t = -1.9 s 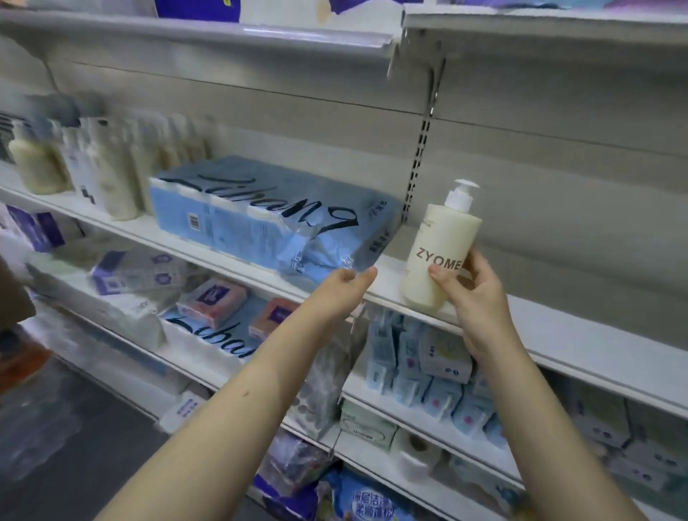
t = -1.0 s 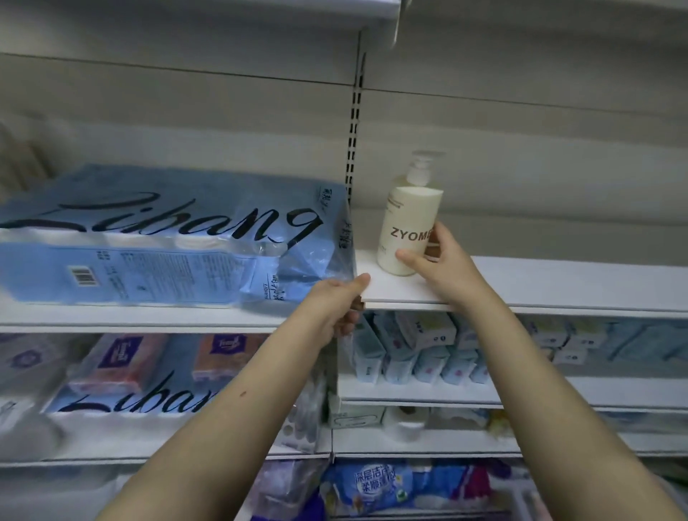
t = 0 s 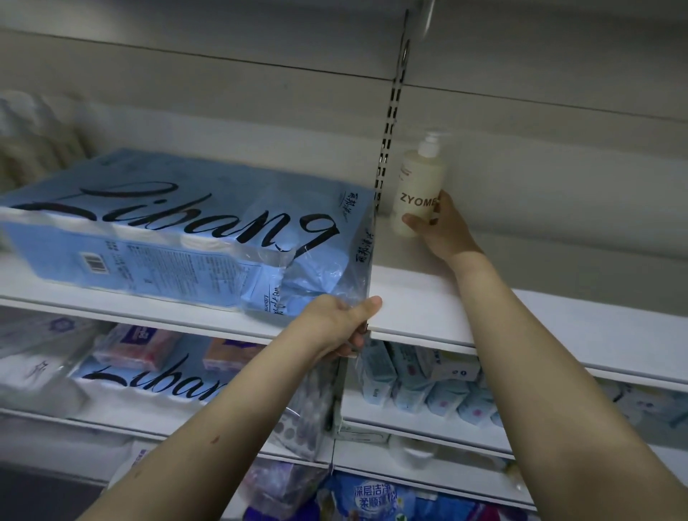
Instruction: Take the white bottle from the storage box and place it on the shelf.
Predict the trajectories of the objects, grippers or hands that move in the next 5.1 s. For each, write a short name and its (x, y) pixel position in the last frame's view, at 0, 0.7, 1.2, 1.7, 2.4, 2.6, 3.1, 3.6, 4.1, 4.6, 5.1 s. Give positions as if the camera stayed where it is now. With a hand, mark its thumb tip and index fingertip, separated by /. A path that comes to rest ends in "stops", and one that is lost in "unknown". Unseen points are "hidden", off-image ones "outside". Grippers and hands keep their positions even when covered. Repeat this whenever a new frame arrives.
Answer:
left hand: (378, 291)/(364, 327) (380, 293)/(365, 326) (381, 295)/(363, 326) (432, 422)/(437, 442) unknown
right hand: (403, 216)/(423, 190) (404, 215)/(424, 190) (471, 307)/(482, 281) outside unknown

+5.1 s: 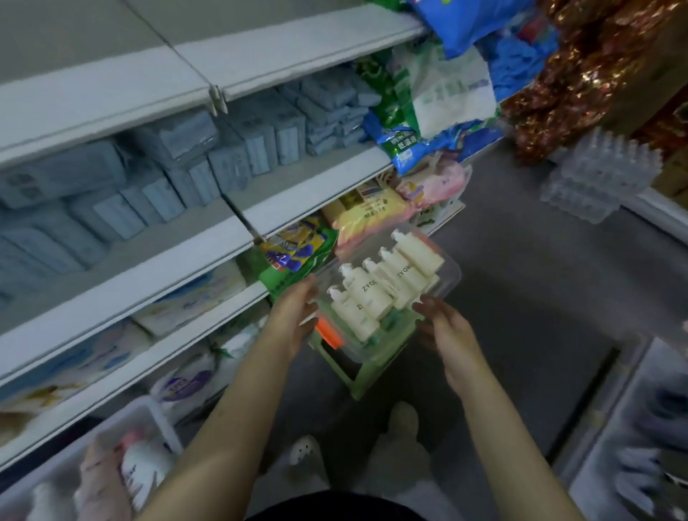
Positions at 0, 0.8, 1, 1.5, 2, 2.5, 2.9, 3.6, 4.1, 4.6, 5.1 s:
white ZYOME pump bottle: (367, 290) (367, 289) (366, 291) (366, 295) (365, 296) (378, 301) (348, 331) (331, 360) outside hidden hidden
left hand: (313, 278)/(318, 284) (335, 299)/(334, 331) (332, 314)/(331, 340) (332, 318)/(333, 343) (331, 319)/(329, 344) (330, 316)/(324, 341) (347, 322)/(335, 320) (329, 398)/(294, 373) unknown
right hand: (421, 303)/(419, 295) (379, 288)/(375, 279) (379, 288)/(376, 277) (363, 298)/(373, 285) (365, 305)/(372, 283) (378, 305)/(374, 302) (355, 338)/(346, 320) (408, 387)/(331, 362) unknown

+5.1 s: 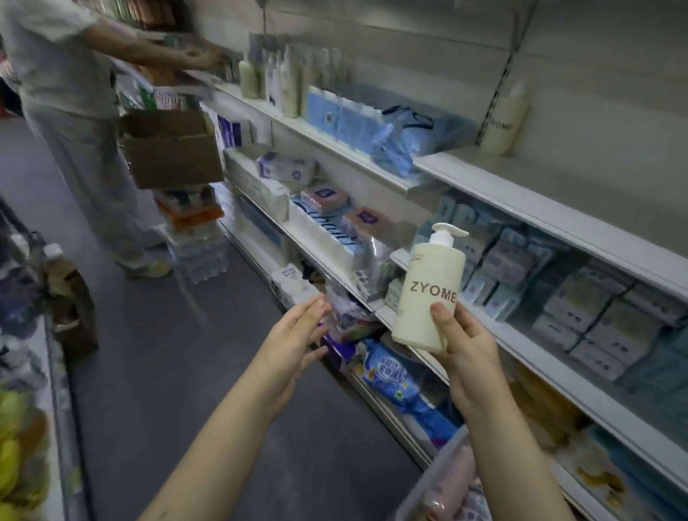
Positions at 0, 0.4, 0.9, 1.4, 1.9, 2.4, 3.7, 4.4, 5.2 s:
white ZYOME pump bottle: (430, 292) (380, 179) (419, 113) (472, 124) (471, 135) (470, 137) (492, 126) (484, 123) (484, 123)
left hand: (322, 300)/(328, 292) (322, 181)/(332, 184) (391, 121)/(399, 131) (432, 136)/(430, 152) (434, 155)/(430, 164) (433, 153)/(430, 162) (433, 153)/(431, 162) (418, 143)/(424, 152) (357, 188)/(372, 193)
right hand: (431, 308)/(431, 295) (374, 186)/(388, 185) (406, 111)/(438, 129) (462, 132)/(485, 130) (460, 146)/(487, 136) (451, 150)/(487, 137) (476, 141)/(504, 131) (475, 129)/(486, 129) (362, 248)/(388, 252)

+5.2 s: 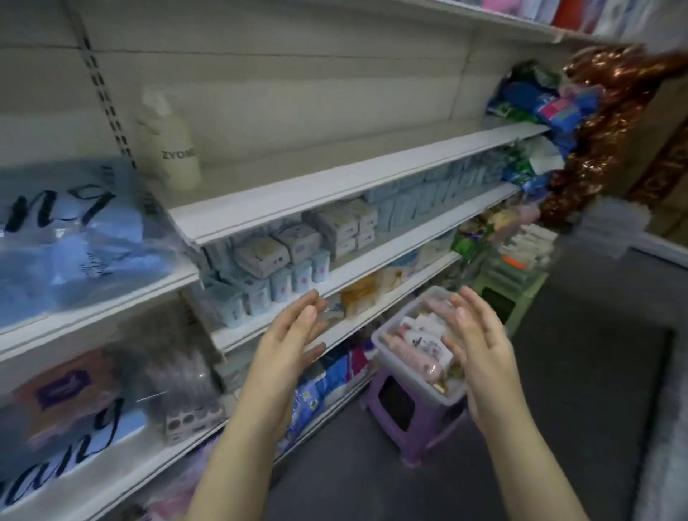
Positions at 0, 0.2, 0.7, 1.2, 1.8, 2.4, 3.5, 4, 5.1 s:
white ZYOME pump bottle: hidden hidden hidden hidden (525, 246) (525, 246) (525, 246) (525, 245) (541, 230)
left hand: (312, 307)/(319, 293) (409, 297)/(414, 285) (633, 290)/(626, 286) (634, 249)/(631, 251) (614, 212)/(609, 217) (597, 208)/(589, 215) (529, 222)/(520, 232) (513, 246)/(514, 260) (542, 220)/(536, 226)
right hand: (460, 308)/(459, 286) (565, 323)/(567, 302) outside outside outside (657, 205)/(650, 203) (544, 219)/(539, 220) (527, 236)/(520, 234) (551, 218)/(540, 223)

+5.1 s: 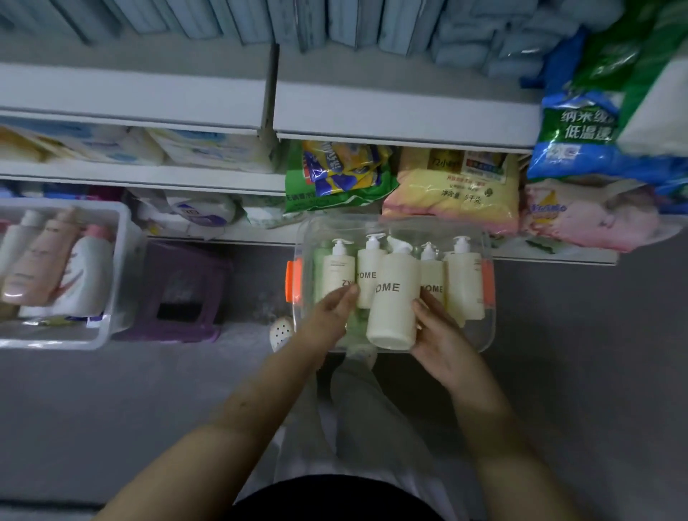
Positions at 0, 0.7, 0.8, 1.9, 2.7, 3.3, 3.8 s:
white ZYOME pump bottle: (394, 298) (333, 316) (270, 342) outside hidden hidden hidden
left hand: (359, 286)/(359, 284) (328, 378)/(301, 305) (261, 418)/(232, 328) outside unknown
right hand: (410, 303)/(402, 285) (342, 326)/(317, 295) (274, 353)/(256, 322) outside unknown

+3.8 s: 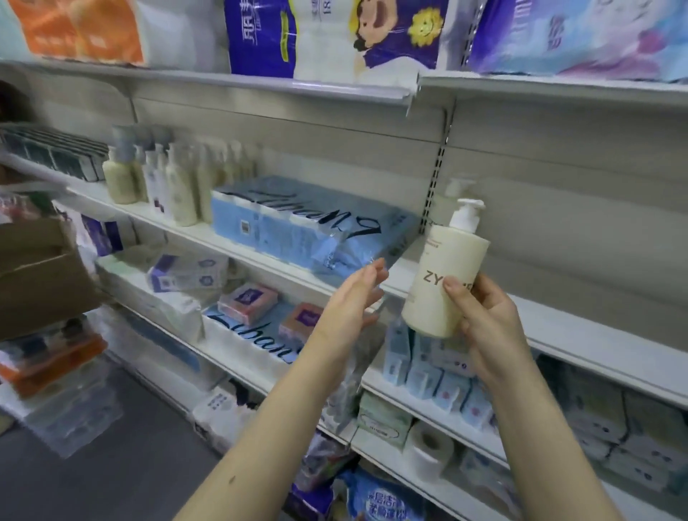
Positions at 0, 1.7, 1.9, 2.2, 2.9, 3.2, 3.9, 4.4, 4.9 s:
white ZYOME pump bottle: (445, 276) hidden (431, 227) (432, 223) (422, 209) (428, 217) hidden hidden hidden

